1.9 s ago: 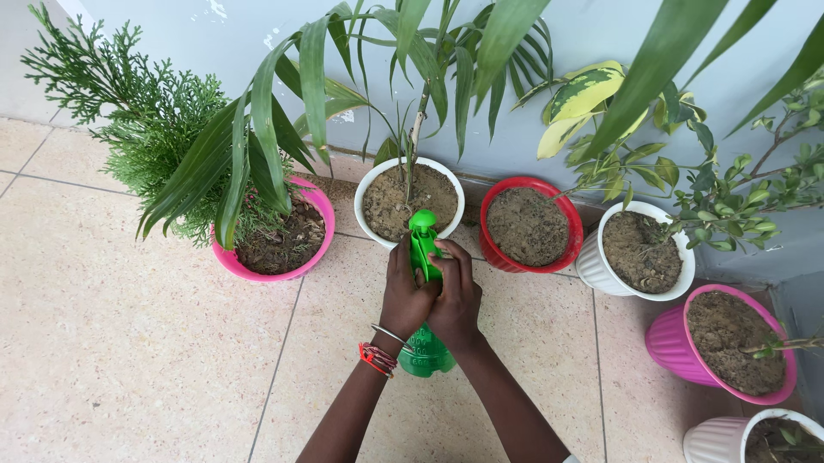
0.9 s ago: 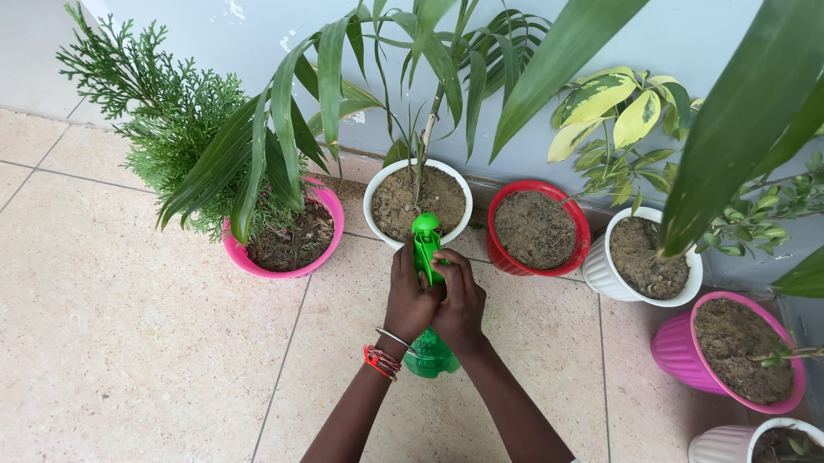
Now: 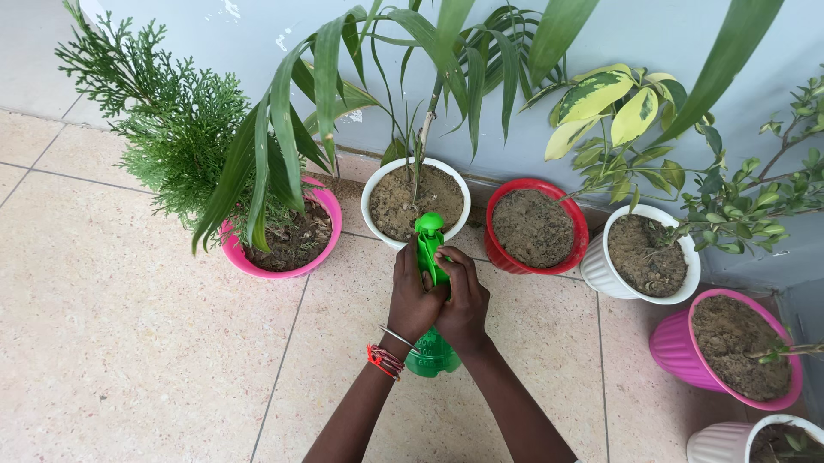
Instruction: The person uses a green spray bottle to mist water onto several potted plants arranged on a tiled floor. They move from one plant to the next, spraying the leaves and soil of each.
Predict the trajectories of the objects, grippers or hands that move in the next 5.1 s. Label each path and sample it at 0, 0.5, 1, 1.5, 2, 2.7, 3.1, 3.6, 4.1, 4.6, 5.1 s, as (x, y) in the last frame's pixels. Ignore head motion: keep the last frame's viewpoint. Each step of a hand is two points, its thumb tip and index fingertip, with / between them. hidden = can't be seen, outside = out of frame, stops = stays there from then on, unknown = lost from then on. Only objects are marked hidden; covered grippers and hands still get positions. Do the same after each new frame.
green spray bottle: (430, 295) (430, 295) (431, 293) (381, 302) (360, 307) (370, 305) stops
left hand: (440, 286)/(413, 234) (440, 283)/(411, 233) (440, 284)/(411, 234) (389, 295)/(350, 250) (366, 293)/(320, 259) (376, 293)/(328, 255) (378, 298)/(330, 257) (378, 297)/(329, 256) (376, 297)/(329, 256) (376, 296)/(327, 257) (369, 296)/(325, 256)
right hand: (425, 274)/(439, 259) (426, 272)/(439, 254) (427, 272)/(440, 258) (374, 288)/(381, 269) (349, 288)/(359, 280) (357, 287)/(367, 276) (355, 289)/(361, 265) (354, 290)/(363, 271) (356, 289)/(365, 273) stops

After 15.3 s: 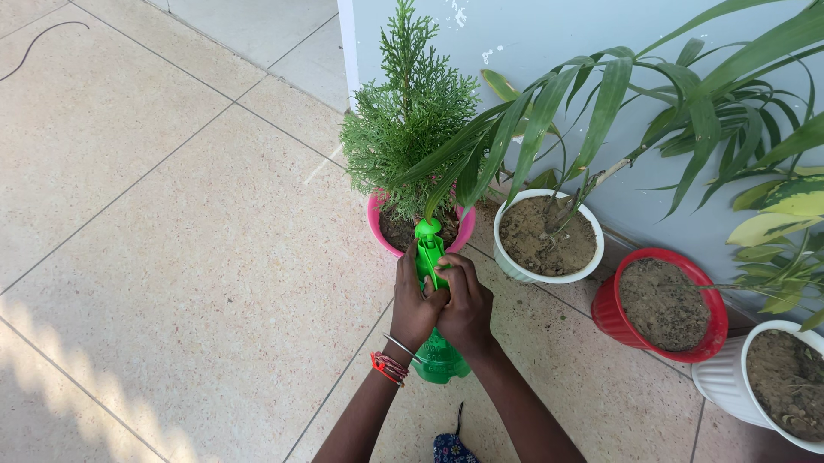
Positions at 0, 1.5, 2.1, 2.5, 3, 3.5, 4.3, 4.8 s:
right hand: (428, 278)/(442, 271) (431, 279)/(443, 261) (429, 280)/(441, 269) (429, 278)/(442, 268) (426, 279)/(444, 260) (426, 279)/(446, 257) stops

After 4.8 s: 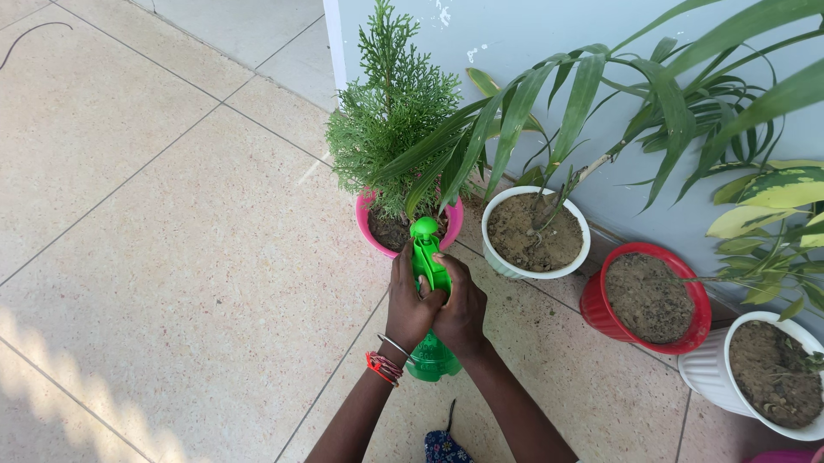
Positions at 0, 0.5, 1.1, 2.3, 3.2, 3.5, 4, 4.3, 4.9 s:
green spray bottle: (430, 298) (429, 299) (429, 300) (427, 299) (427, 299) (427, 299) (509, 327) (539, 339) (541, 336)
left hand: (439, 293)/(408, 240) (439, 293)/(409, 240) (436, 291)/(407, 239) (436, 292)/(406, 240) (435, 291)/(403, 240) (436, 292)/(404, 240) (521, 327)/(509, 261) (551, 339)/(548, 274) (553, 331)/(550, 268)
right hand: (421, 278)/(443, 256) (420, 276)/(436, 257) (422, 275)/(434, 268) (421, 277)/(435, 265) (419, 276)/(433, 268) (419, 277)/(433, 262) (514, 306)/(536, 293) (548, 316)/(565, 322) (552, 309)/(574, 307)

